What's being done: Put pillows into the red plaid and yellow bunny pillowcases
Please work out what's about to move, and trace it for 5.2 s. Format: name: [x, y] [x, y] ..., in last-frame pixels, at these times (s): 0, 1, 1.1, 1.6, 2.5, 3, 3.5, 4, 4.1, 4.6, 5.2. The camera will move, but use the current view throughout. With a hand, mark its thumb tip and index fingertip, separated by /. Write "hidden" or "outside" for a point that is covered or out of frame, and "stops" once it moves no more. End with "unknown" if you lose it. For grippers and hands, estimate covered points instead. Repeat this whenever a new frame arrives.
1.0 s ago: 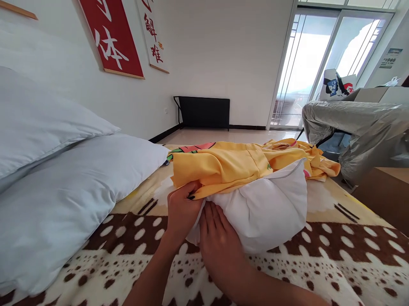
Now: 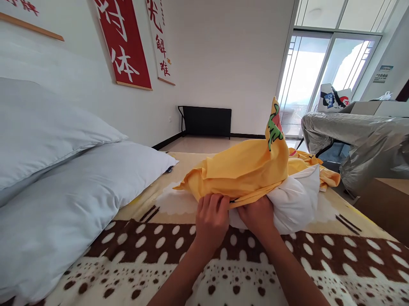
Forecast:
white pillow: [291, 202] [209, 220] [212, 219] [219, 219] [214, 258] [210, 256] [202, 266] [198, 263] [198, 263] [201, 261] [204, 258]
yellow carrot-print pillowcase: [240, 168] [194, 157] [196, 152] [188, 155] [174, 194] [174, 195] [174, 193] [173, 191] [173, 191] [178, 188] [181, 188]
left hand: [223, 204]/[230, 204] [159, 190]/[164, 180] [165, 191]/[173, 182] [176, 194]/[182, 188] [213, 217]/[222, 202] [198, 217]/[204, 212] [199, 213]/[203, 211] [198, 208]/[201, 208] [198, 208]/[203, 207] [201, 205]/[207, 201] [192, 213]/[206, 202]
right hand: [235, 200]/[238, 201] [221, 235]/[228, 190] [223, 227]/[232, 186] [244, 203]/[247, 184] [221, 226]/[221, 206] [229, 241]/[228, 214] [215, 274]/[206, 249] [213, 271]/[203, 244] [212, 273]/[202, 244] [224, 273]/[208, 241] [217, 264]/[213, 244]

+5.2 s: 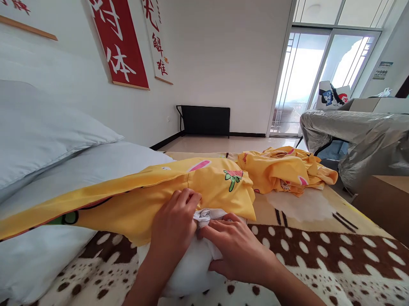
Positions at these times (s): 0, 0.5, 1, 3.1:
white pillow: [195, 259] [183, 248] [197, 257] [215, 246]
yellow carrot-print pillowcase: [173, 189] [165, 182] [175, 188] [185, 190]
left hand: [183, 214]/[199, 203] [181, 198]/[187, 193] [190, 212]/[205, 198] [200, 211]/[211, 204]
right hand: [209, 265]/[205, 245] [204, 253]/[188, 222] [206, 264]/[204, 227] [232, 218]/[221, 221]

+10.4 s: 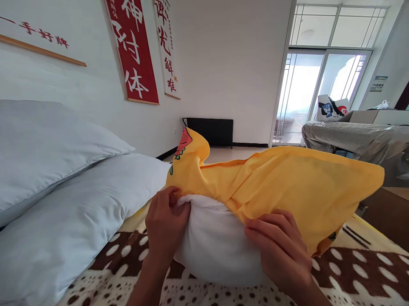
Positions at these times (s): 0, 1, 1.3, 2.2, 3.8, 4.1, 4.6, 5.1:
white pillow: [217, 240] [225, 247] [231, 248] [223, 255] [220, 224] [222, 218] [222, 206] [213, 220]
yellow carrot-print pillowcase: [268, 189] [272, 187] [269, 188] [261, 193] [244, 175] [242, 173] [249, 168] [265, 247]
left hand: [181, 201]/[179, 193] [179, 213]/[183, 224] [204, 224]/[203, 210] [175, 220]/[184, 225] [163, 204]/[170, 187] [168, 212]/[170, 213] [173, 199]/[176, 201] [150, 204]/[156, 200]
right hand: [257, 232]/[246, 234] [263, 229]/[248, 226] [266, 229]/[249, 226] [263, 231]/[248, 229] [276, 202]/[263, 188] [282, 202]/[280, 192] [280, 196]/[280, 201] [284, 200]/[286, 205]

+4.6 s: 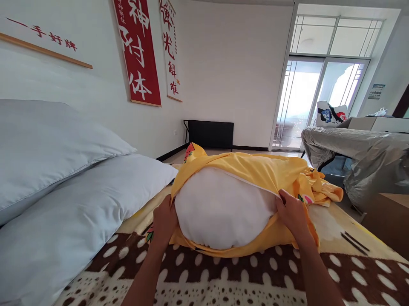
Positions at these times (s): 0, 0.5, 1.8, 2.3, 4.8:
white pillow: [222, 208] [213, 223] [220, 208] [223, 198] [234, 262]
yellow carrot-print pillowcase: [249, 172] [264, 251] [245, 251] [237, 243] [219, 212]
left hand: [174, 201]/[177, 203] [151, 205]/[157, 201] [214, 248]/[202, 252] [202, 206]/[195, 218] unknown
right hand: [279, 199]/[280, 205] [284, 204]/[285, 209] [238, 236]/[246, 247] [247, 219]/[254, 233] [284, 163]/[282, 150]

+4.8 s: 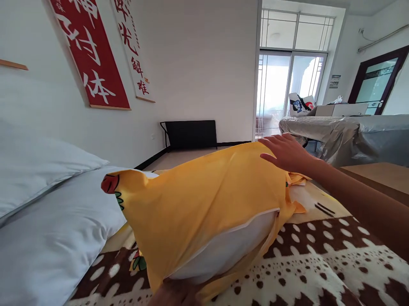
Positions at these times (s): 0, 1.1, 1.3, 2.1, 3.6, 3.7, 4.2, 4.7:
white pillow: [227, 248] hidden hidden hidden [246, 272] [265, 231] [273, 244] [256, 226]
yellow carrot-print pillowcase: [208, 208] [200, 241] [215, 243] [231, 240] [238, 182] [257, 139] [229, 192] [217, 184]
right hand: [260, 155]/[258, 143] [266, 161]/[274, 169] [270, 160]/[278, 168] [316, 161]/[321, 171] [320, 85]/[317, 108] [340, 42]/[335, 72] [186, 136]/[193, 143] [254, 131]/[251, 119]

